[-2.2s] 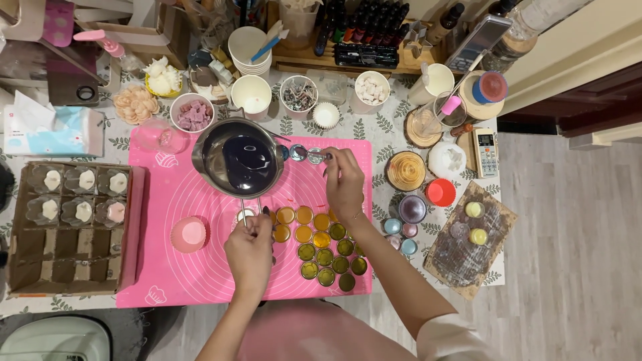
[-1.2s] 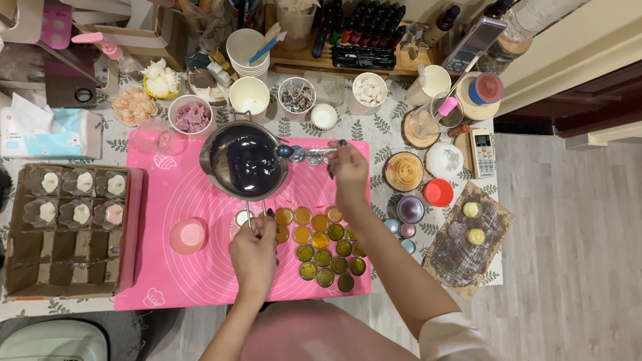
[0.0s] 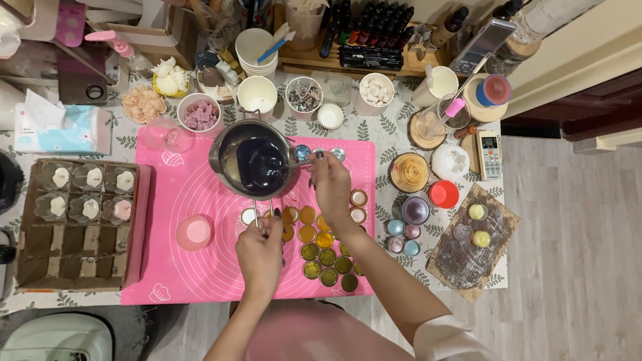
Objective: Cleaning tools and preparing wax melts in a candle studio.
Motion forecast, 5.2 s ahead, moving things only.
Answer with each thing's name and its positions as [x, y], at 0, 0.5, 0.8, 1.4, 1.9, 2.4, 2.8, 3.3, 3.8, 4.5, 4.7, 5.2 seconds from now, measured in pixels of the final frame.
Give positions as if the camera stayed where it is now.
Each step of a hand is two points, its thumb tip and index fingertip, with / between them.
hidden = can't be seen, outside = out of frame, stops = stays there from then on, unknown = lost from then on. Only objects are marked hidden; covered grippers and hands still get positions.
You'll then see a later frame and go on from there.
steel wax melting pot: [255, 159] [248, 161] [247, 158] [254, 159] [251, 160] [247, 159] [254, 159] [272, 160] stops
small metal spoon: [298, 165] [326, 152] [329, 152] [301, 161] [306, 156] [327, 153] [322, 152] [311, 165] [346, 159] [315, 163] [312, 164] [341, 155]
left hand: [276, 218]/[280, 229] [272, 217]/[275, 229] [273, 216]/[275, 228] [276, 217]/[279, 229] [274, 217]/[276, 228] [272, 217]/[274, 228] [276, 218]/[280, 228] [289, 218]/[292, 231] [287, 216]/[288, 228] [291, 217]/[293, 229] [292, 218]/[294, 232] [289, 217]/[289, 228]
right hand: [321, 158]/[309, 159] [356, 148]/[344, 147] [354, 152]/[344, 150] [324, 155]/[313, 155] [339, 150]/[327, 151] [346, 151]/[338, 149] [342, 151]/[331, 149] [343, 160]/[331, 160] [374, 157]/[364, 156] [342, 156]/[331, 155] [340, 158]/[328, 159] [371, 152]/[360, 152]

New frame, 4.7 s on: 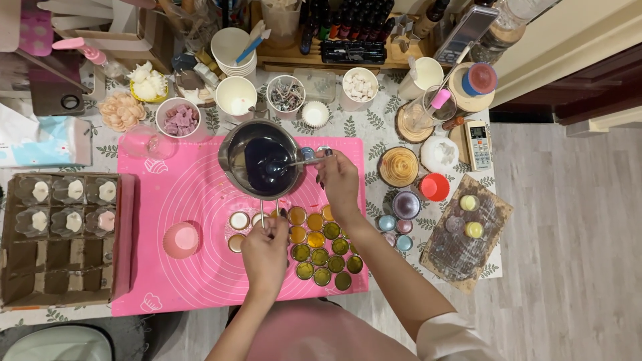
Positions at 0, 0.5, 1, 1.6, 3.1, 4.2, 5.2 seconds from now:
steel wax melting pot: [262, 159] [257, 161] [257, 159] [260, 161] [261, 160] [258, 160] [276, 157]
small metal spoon: [301, 162] [331, 152] [331, 154] [302, 167] [302, 166] [333, 152] [342, 156]
right hand: [328, 155]/[317, 156] [361, 147]/[349, 147] [348, 156]/[341, 153] [326, 159]/[314, 160] [324, 161]/[313, 160] [357, 152]/[348, 151] [374, 152]/[363, 152]

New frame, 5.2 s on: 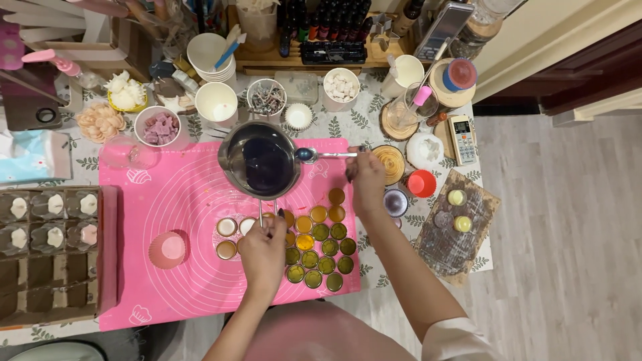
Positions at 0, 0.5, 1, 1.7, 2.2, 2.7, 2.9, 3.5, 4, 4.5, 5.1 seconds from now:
small metal spoon: [329, 155] [333, 155] [304, 163] [330, 154] [336, 154] [303, 163] [298, 163] [336, 153] [336, 152] [303, 163] [331, 155]
right hand: [360, 150]/[349, 151] [354, 157]/[345, 154] [327, 157]/[316, 156] [362, 153]/[351, 152] [357, 157]/[347, 155] [328, 160]/[315, 160] [331, 157]/[318, 157] [368, 153]/[357, 152] [361, 155]/[350, 153] [329, 157]/[317, 157] [362, 154]/[350, 153]

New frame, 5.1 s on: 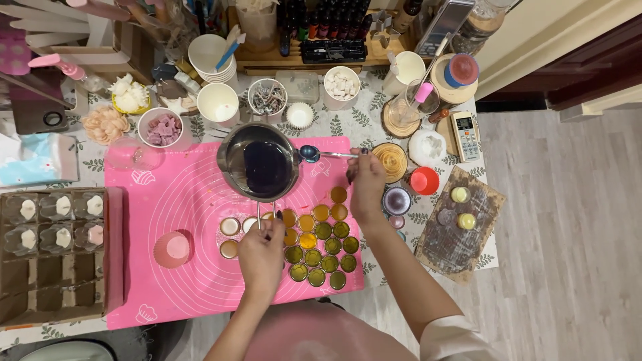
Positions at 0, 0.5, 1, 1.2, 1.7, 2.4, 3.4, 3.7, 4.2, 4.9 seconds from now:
steel wax melting pot: [259, 162] [259, 161] [263, 162] [262, 163] [255, 163] [254, 164] [254, 161] [251, 160] [246, 162] [241, 163]
small metal spoon: [332, 154] [335, 155] [305, 166] [303, 167] [331, 153] [337, 154] [331, 153] [337, 155] [329, 159] [284, 171]
left hand: [278, 218]/[281, 231] [279, 219]/[282, 231] [282, 220]/[284, 231] [282, 220]/[283, 234] [277, 220]/[279, 230] [275, 220]/[278, 231] [276, 220]/[279, 230] [274, 219]/[277, 231] [269, 220]/[273, 232] [266, 223]/[269, 236]
right hand: [363, 153]/[352, 153] [355, 159]/[347, 155] [331, 159]/[319, 161] [335, 159]/[322, 160] [362, 149]/[351, 149] [357, 158]/[347, 154] [365, 152]/[354, 152] [369, 154]/[357, 154] [343, 164]/[338, 160] [306, 166]/[296, 166]

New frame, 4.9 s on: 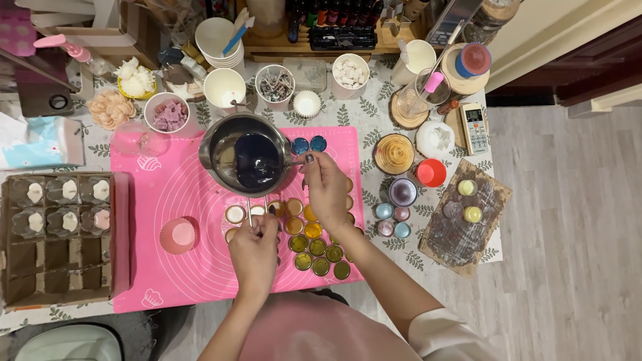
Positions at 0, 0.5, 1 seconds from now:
steel wax melting pot: [246, 154] [241, 157] [233, 157]
small metal spoon: [289, 163] [307, 152] [323, 149]
right hand: [311, 159]/[302, 158] [342, 149]/[329, 150] [348, 151]/[339, 147]

